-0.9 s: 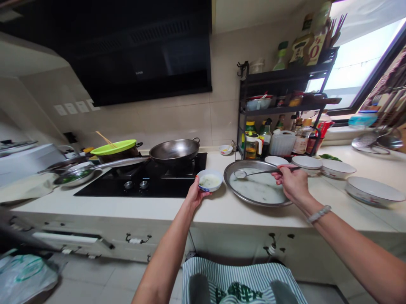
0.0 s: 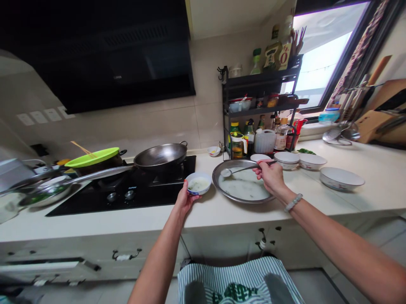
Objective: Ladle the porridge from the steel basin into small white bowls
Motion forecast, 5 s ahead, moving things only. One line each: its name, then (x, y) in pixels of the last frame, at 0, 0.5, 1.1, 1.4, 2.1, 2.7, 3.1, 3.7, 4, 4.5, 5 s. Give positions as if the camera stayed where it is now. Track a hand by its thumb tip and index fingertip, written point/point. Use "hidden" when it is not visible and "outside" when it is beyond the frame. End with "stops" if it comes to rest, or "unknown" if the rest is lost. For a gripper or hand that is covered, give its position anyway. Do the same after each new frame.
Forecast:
steel ladle with dark handle: (247, 168) (241, 164) (219, 176) (234, 167) (246, 176) (252, 171) (250, 174) (253, 174) (254, 173) (264, 170) (268, 168)
right hand: (257, 163)/(259, 162) (253, 159)/(254, 158) (228, 179)/(224, 177) (247, 163)/(247, 164) (255, 170)/(256, 171) (262, 165)/(264, 165) (259, 168)/(261, 168) (264, 168)/(265, 167) (264, 166)/(266, 166) (275, 167)/(274, 166) (279, 163)/(280, 162)

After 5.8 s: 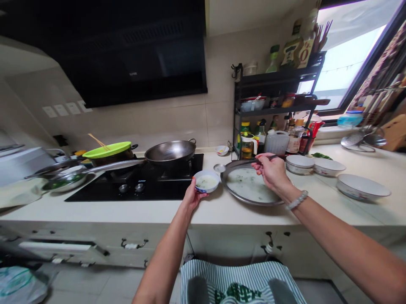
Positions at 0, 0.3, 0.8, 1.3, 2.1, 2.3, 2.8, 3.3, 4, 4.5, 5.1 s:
steel ladle with dark handle: (245, 163) (229, 170) (259, 169) (256, 180) (268, 175) (265, 174) (265, 174) (264, 171) (243, 164) (229, 172) (256, 174)
right hand: (256, 157)/(258, 157) (239, 169)/(236, 168) (268, 164)/(266, 165) (266, 175)/(265, 176) (280, 169)/(281, 170) (277, 169)/(279, 169) (277, 168)/(279, 168) (275, 167)/(278, 167) (254, 157)/(256, 157) (242, 181)/(236, 179) (264, 171)/(263, 171)

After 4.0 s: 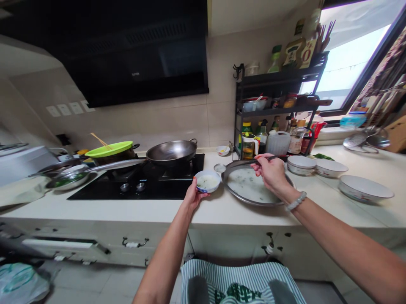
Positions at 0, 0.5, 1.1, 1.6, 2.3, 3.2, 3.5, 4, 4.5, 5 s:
steel ladle with dark handle: (244, 164) (230, 172) (257, 175) (262, 176) (267, 171) (268, 172) (268, 172) (268, 172) (268, 166) (251, 161)
right hand: (255, 158)/(257, 157) (243, 181)/(237, 179) (265, 172)/(264, 172) (273, 170)/(275, 170) (279, 165)/(280, 166) (280, 166)/(281, 166) (279, 165)/(281, 166) (280, 165)/(282, 166) (280, 160)/(282, 160) (266, 153)/(266, 154)

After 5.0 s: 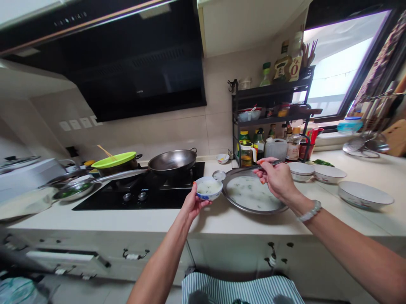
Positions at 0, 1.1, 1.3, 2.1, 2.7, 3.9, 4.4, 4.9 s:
small blue-patterned white bowl: (208, 189) (209, 195) (210, 196) (212, 198) (212, 198) (214, 198) stops
steel ladle with dark handle: (245, 170) (263, 192) (265, 190) (270, 184) (278, 183) (265, 179) (249, 176) (262, 184)
left hand: (196, 184)/(205, 187) (196, 190)/(205, 192) (197, 191)/(206, 193) (199, 192)/(207, 194) (199, 192)/(208, 195) stops
right hand: (258, 162)/(259, 162) (273, 188)/(270, 188) (278, 184)/(277, 185) (282, 177)/(283, 178) (287, 180)/(288, 180) (277, 174)/(279, 173) (262, 169)/(261, 170) (275, 189)/(271, 186)

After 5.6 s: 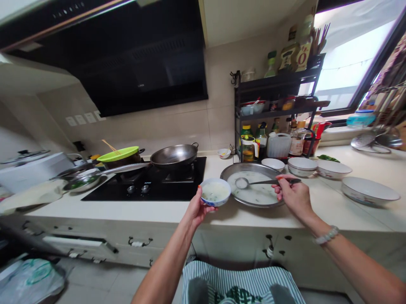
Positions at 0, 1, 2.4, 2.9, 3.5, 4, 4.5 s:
steel ladle with dark handle: (265, 182) (267, 175) (260, 184) (266, 184) (270, 179) (269, 178) (271, 175)
right hand: (276, 177)/(277, 178) (278, 170)/(279, 169) (270, 182)/(267, 182) (278, 178)/(279, 178) (282, 174)/(283, 174) (283, 174)/(283, 174) (283, 170)/(283, 168)

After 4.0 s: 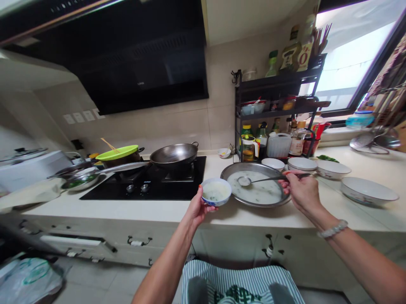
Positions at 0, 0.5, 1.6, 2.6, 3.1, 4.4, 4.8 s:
steel ladle with dark handle: (270, 178) (272, 175) (262, 180) (272, 181) (274, 179) (252, 181) (264, 176)
right hand: (284, 174)/(284, 173) (284, 169)/(285, 168) (274, 177)/(272, 178) (287, 177)/(287, 175) (287, 176)/(287, 174) (266, 180)/(262, 178) (279, 176)/(276, 175)

